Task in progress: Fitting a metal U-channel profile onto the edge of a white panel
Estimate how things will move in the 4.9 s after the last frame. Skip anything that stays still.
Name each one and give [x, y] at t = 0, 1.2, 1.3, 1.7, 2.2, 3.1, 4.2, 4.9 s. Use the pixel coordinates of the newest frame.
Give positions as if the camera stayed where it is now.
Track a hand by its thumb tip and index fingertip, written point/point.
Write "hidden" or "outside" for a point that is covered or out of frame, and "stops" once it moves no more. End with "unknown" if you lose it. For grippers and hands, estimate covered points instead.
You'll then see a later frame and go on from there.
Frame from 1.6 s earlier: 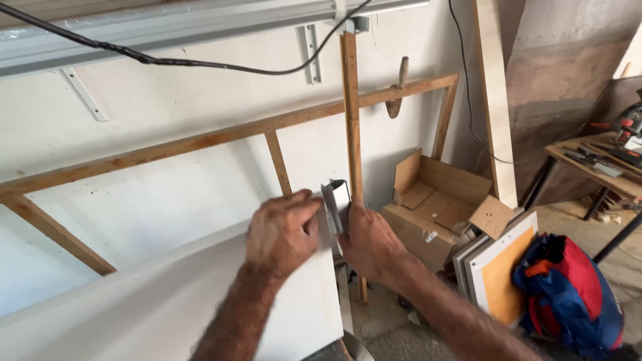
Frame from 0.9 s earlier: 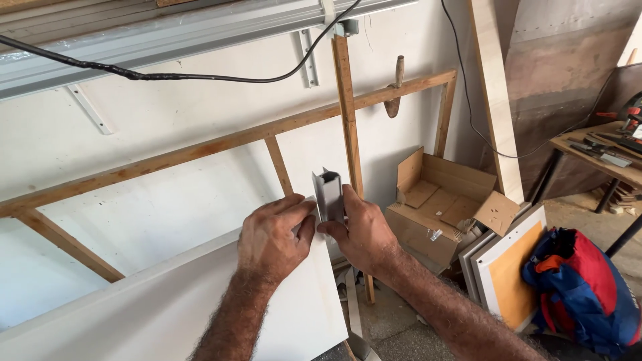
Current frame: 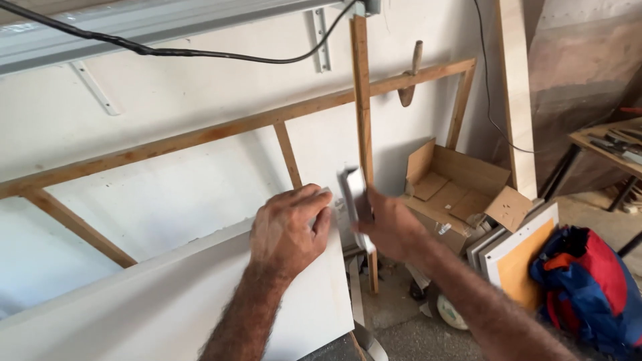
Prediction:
short aluminium channel profile: [356, 206] [333, 162] [330, 166] [311, 182] [298, 183] [188, 225] [149, 222] [159, 222]
left hand: [328, 209]/[333, 198] [245, 248]/[230, 223] [246, 247]/[230, 223] [252, 238]/[233, 219] [253, 235]/[236, 217] outside outside unknown
right hand: [347, 225]/[366, 219] [346, 169]/[312, 172] [345, 169]/[310, 176] [325, 177]/[304, 191] [309, 173]/[292, 197] [188, 223]/[201, 239] [152, 235]/[161, 227] [181, 224]/[177, 223]

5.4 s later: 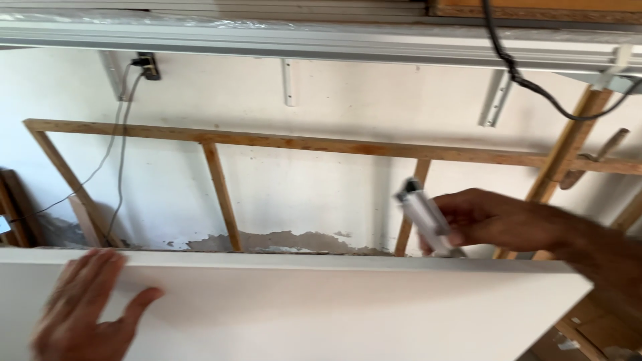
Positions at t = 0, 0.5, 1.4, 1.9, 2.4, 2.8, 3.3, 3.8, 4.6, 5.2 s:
short aluminium channel profile: [428, 221] [229, 222] [33, 222] outside outside outside outside outside outside outside
left hand: [161, 276]/[122, 259] [154, 284]/[122, 260] outside outside outside outside outside outside outside outside
right hand: [443, 241]/[422, 240] [246, 243]/[246, 242] [52, 238]/[58, 238] outside outside outside outside outside outside outside

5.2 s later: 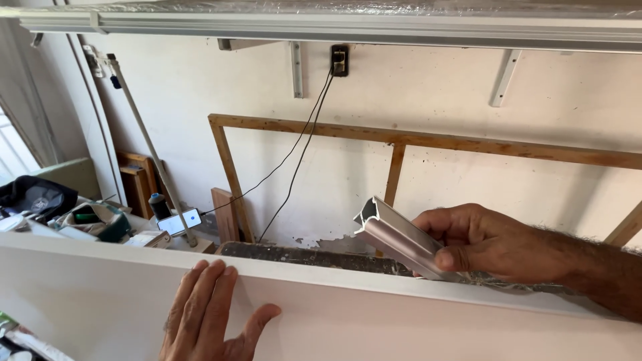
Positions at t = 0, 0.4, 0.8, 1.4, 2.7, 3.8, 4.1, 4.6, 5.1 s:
short aluminium channel profile: [404, 241] [401, 253] [385, 255] [370, 252] [218, 234] [135, 216] [127, 221] [96, 214] [46, 212]
left hand: [278, 302]/[230, 272] [277, 302]/[228, 271] [277, 303]/[229, 276] [281, 303]/[233, 272] [161, 289]/[94, 254] [36, 266]/outside [49, 271]/outside [34, 267]/outside [5, 267]/outside
right hand: [440, 257]/[396, 256] [429, 277]/[398, 273] [413, 266]/[391, 275] [389, 266]/[409, 267] [234, 243]/[226, 247] [122, 234]/[143, 234] [121, 237]/[143, 244] [91, 225]/[115, 238] [40, 225]/[65, 238]

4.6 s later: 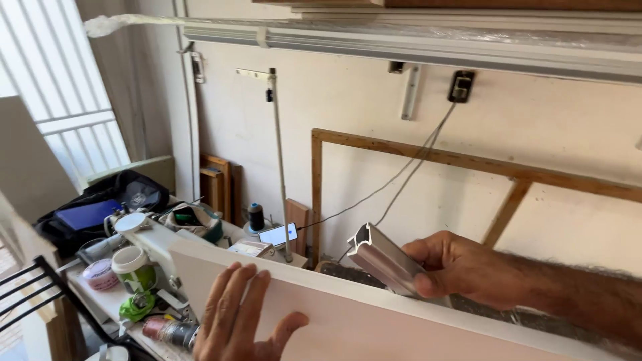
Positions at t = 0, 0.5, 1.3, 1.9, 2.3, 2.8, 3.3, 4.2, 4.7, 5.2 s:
short aluminium channel profile: [391, 263] [324, 251] [263, 240] [218, 227] [223, 216] [208, 231] [218, 237] [411, 335] [333, 322] outside
left hand: [308, 311]/[265, 276] [303, 315]/[267, 276] [297, 317]/[264, 276] [284, 323]/[264, 279] [283, 321]/[263, 277] [286, 325]/[262, 282] [299, 305]/[266, 279] [284, 299]/[271, 279] [268, 280]/[278, 246] [277, 294]/[284, 316]
right hand: [420, 284]/[399, 291] [344, 271]/[328, 279] [282, 257]/[279, 266] [228, 233]/[239, 243] [237, 227]/[234, 237] [224, 249]/[217, 258] [244, 251]/[250, 268] outside/[419, 328] [340, 348]/[350, 319] unknown

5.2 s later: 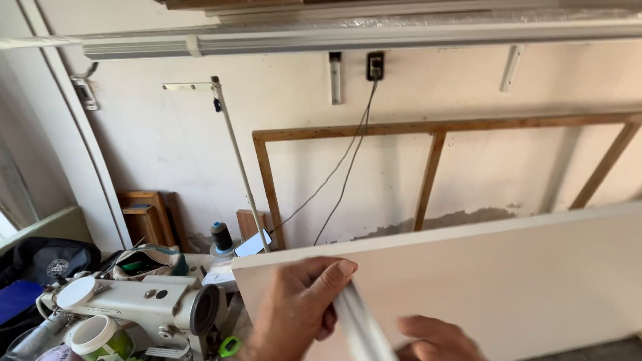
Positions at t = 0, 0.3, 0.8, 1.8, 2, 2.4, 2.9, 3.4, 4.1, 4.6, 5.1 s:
short aluminium channel profile: [361, 323] [364, 356] [386, 232] [365, 222] [356, 235] [340, 223] [312, 233] [335, 222] [309, 234] [296, 252] [275, 259]
left hand: [347, 261]/[354, 279] [362, 325]/[370, 331] [401, 235]/[379, 172] [375, 207]/[340, 231] [369, 224]/[336, 247] [356, 213]/[309, 249] [332, 224]/[281, 254] [349, 201]/[302, 236] [331, 227]/[273, 261] [315, 250]/[267, 270] [289, 261]/[236, 275]

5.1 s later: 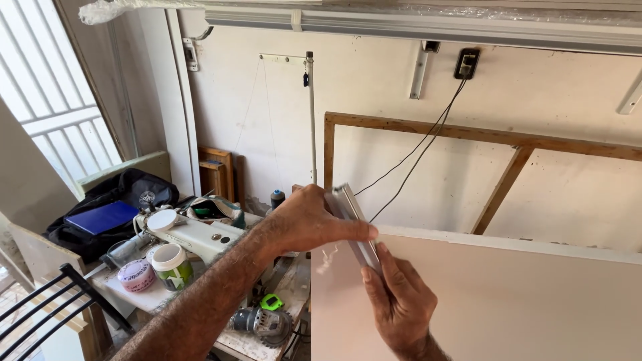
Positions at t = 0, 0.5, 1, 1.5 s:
short aluminium channel profile: [357, 231] [335, 228] [326, 227] [323, 319]
left hand: [374, 235]/[324, 235] [356, 235]/[318, 235] [343, 240]/[336, 225] [291, 280]/[293, 247]
right hand: [367, 272]/[383, 247] [346, 271]/[362, 245] [335, 271]/[350, 246] [353, 335]/[346, 315]

